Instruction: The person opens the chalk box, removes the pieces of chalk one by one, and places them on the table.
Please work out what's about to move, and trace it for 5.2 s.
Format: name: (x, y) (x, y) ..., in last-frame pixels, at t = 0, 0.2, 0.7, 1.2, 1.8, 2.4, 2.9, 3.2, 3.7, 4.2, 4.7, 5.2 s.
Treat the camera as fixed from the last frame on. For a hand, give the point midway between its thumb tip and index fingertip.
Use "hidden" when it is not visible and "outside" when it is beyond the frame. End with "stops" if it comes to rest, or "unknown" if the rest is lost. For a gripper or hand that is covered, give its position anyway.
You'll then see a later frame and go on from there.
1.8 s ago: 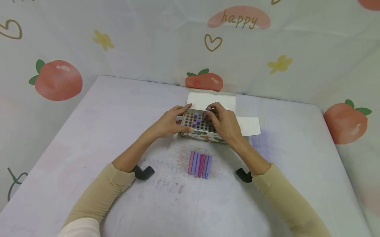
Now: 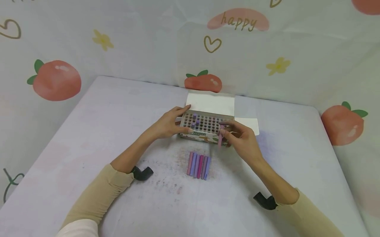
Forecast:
pink chalk stick: (221, 136) (222, 141) (219, 152) (214, 164) (212, 169) stops
right hand: (219, 129) (220, 133) (218, 144) (213, 155) (212, 160) (212, 158) (208, 143) (207, 135) (206, 122) (199, 121) (197, 125) (195, 126)

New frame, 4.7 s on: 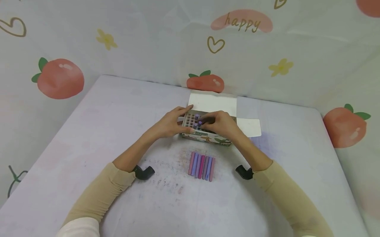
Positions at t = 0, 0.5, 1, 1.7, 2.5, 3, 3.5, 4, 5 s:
dark purple chalk stick: (200, 123) (199, 123) (200, 121) (206, 116) (216, 127) (219, 139) (222, 152) (222, 159) (217, 171)
right hand: (199, 124) (197, 126) (198, 123) (205, 111) (214, 119) (218, 132) (220, 144) (221, 151) (217, 163)

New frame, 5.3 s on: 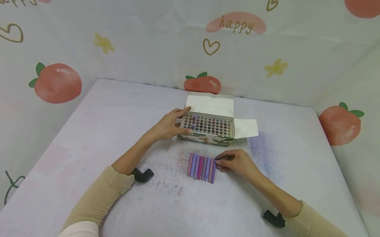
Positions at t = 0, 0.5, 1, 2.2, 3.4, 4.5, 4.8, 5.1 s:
light purple chalk stick: (194, 128) (194, 128) (194, 128) (194, 128) (193, 127) (197, 120) (198, 120) (201, 118)
right hand: (216, 163) (215, 156) (215, 143) (197, 124) (192, 129) (195, 118) (197, 115) (201, 112)

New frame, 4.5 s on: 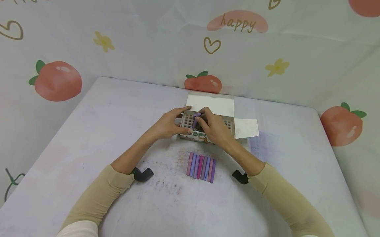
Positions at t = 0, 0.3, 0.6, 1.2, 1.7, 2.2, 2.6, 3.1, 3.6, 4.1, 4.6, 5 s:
light purple chalk stick: (197, 119) (198, 119) (201, 117) (211, 124) (217, 134) (221, 145) (223, 152) (223, 161) (221, 165) (219, 168) stops
right hand: (195, 117) (197, 114) (201, 111) (209, 118) (216, 125) (220, 136) (221, 144) (221, 153) (220, 157) (219, 160) (219, 159) (217, 156)

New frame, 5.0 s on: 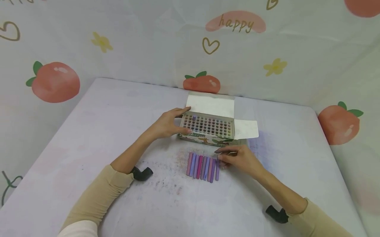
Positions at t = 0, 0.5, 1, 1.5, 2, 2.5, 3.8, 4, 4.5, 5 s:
light purple chalk stick: (194, 118) (194, 118) (194, 118) (194, 118) (194, 118) (194, 117) (199, 113) (199, 113) (205, 116) (215, 128)
right hand: (216, 156) (210, 145) (205, 128) (199, 119) (195, 116) (193, 118) (199, 108) (199, 108) (206, 109) (215, 119)

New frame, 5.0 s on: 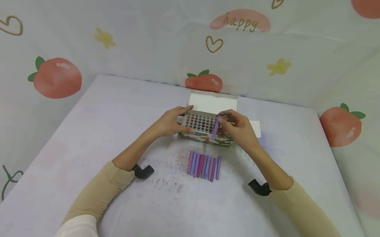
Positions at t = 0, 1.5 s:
light purple chalk stick: (217, 128) (227, 162)
right hand: (217, 118) (226, 154)

